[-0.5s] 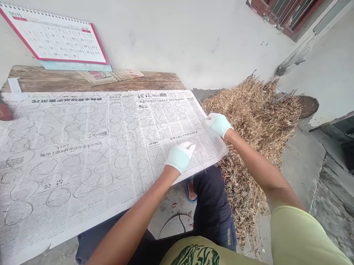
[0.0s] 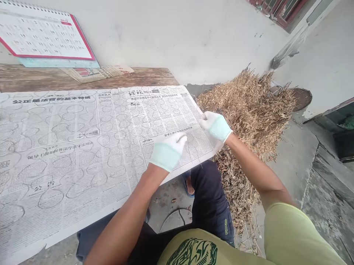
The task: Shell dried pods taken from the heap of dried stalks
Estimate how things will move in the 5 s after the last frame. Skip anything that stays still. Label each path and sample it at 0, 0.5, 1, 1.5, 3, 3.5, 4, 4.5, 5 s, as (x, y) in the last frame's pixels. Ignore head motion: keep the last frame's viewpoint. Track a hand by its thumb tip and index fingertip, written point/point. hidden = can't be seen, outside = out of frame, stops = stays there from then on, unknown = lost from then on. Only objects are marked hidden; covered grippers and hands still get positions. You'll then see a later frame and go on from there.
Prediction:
small dried pod: hidden (172, 147) (152, 140) (148, 136) (155, 135) (154, 134) (155, 134) (157, 132) (158, 132)
left hand: (187, 136)/(187, 137) (145, 137)/(144, 113) (147, 138)/(156, 133) (135, 126)/(141, 137) (153, 131)/(152, 138) unknown
right hand: (201, 121)/(203, 125) (171, 152)/(172, 161) (153, 146)/(156, 160) (154, 139)/(151, 137) (154, 137)/(154, 150) (156, 134)/(154, 148) (158, 136)/(158, 149) (155, 143)/(153, 147) (162, 132)/(156, 131)

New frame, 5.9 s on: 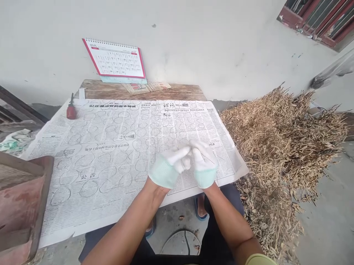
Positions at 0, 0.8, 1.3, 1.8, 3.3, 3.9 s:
small dried pod: (191, 147) (189, 146) (189, 146) (190, 147) (189, 163) (187, 152)
left hand: (190, 147)/(189, 154) (190, 150)/(180, 155) (189, 147)/(178, 157) (190, 150)/(180, 157) (183, 174)/(172, 177) (186, 156)/(173, 165)
right hand: (195, 148)/(187, 142) (199, 145)/(188, 144) (196, 147)/(185, 148) (197, 147)/(186, 149) (199, 157)/(198, 174) (200, 149)/(190, 160)

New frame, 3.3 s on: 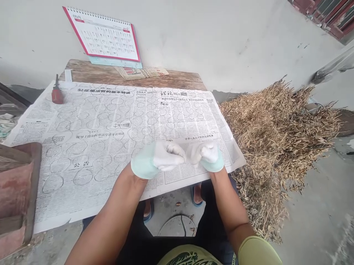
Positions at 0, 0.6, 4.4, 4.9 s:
small dried pod: (188, 153) (186, 143) stops
left hand: (182, 164)/(171, 166) (185, 146)/(171, 155) (184, 151)/(177, 154) (184, 151)/(176, 154)
right hand: (199, 148)/(197, 165) (200, 139)/(188, 150) (191, 141)/(183, 136) (188, 143)/(183, 135)

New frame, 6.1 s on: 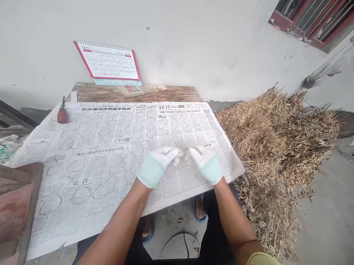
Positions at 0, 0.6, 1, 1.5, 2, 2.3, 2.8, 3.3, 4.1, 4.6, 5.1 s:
small dried pod: (184, 151) (186, 154) (187, 153) (187, 154) (185, 153) (183, 152) (190, 148) (189, 148) (192, 148) (193, 147) (194, 146)
left hand: (182, 149)/(179, 163) (187, 160)/(181, 175) (185, 158)/(180, 173) (184, 156)/(183, 169) (184, 158)/(179, 173) (181, 154)/(179, 169) (181, 166)/(188, 163) (182, 165)/(182, 172) (190, 167)/(191, 164) (168, 154)/(170, 145) (174, 153)/(177, 156)
right hand: (188, 149)/(182, 148) (191, 151)/(182, 151) (189, 148)/(183, 147) (189, 147)/(186, 155) (188, 149)/(182, 147) (188, 148)/(182, 149) (193, 145)/(187, 146) (192, 147)/(186, 149) (195, 145)/(189, 147) (195, 145)/(189, 147) (197, 141)/(189, 142)

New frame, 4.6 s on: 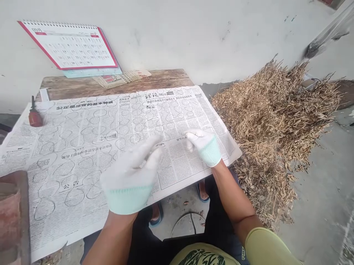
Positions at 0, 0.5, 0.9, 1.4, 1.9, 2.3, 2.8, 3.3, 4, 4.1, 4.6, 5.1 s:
small dried pod: (185, 136) (186, 135) (168, 142) (170, 143) (175, 140) (172, 143) (173, 145) (179, 145) (177, 144) (177, 144) (189, 135) (192, 153)
left hand: (156, 147)/(158, 137) (165, 145)/(169, 146) (160, 144)/(166, 149) (163, 145)/(168, 146) (169, 145)/(172, 144) (166, 142)/(171, 143) (170, 144)/(171, 157) (175, 152)/(174, 160) (173, 150)/(173, 159) (172, 147)/(174, 156) (168, 142)/(171, 148) (178, 152)/(179, 159)
right hand: (187, 134)/(180, 136) (187, 129)/(180, 130) (171, 144)/(164, 147) (172, 143)/(164, 148) (175, 141)/(174, 153) (173, 142)/(173, 153) (173, 146)/(176, 158) (180, 140)/(174, 138) (179, 143)/(176, 148) (179, 142)/(175, 146) (190, 128)/(188, 141) (191, 155)/(207, 160)

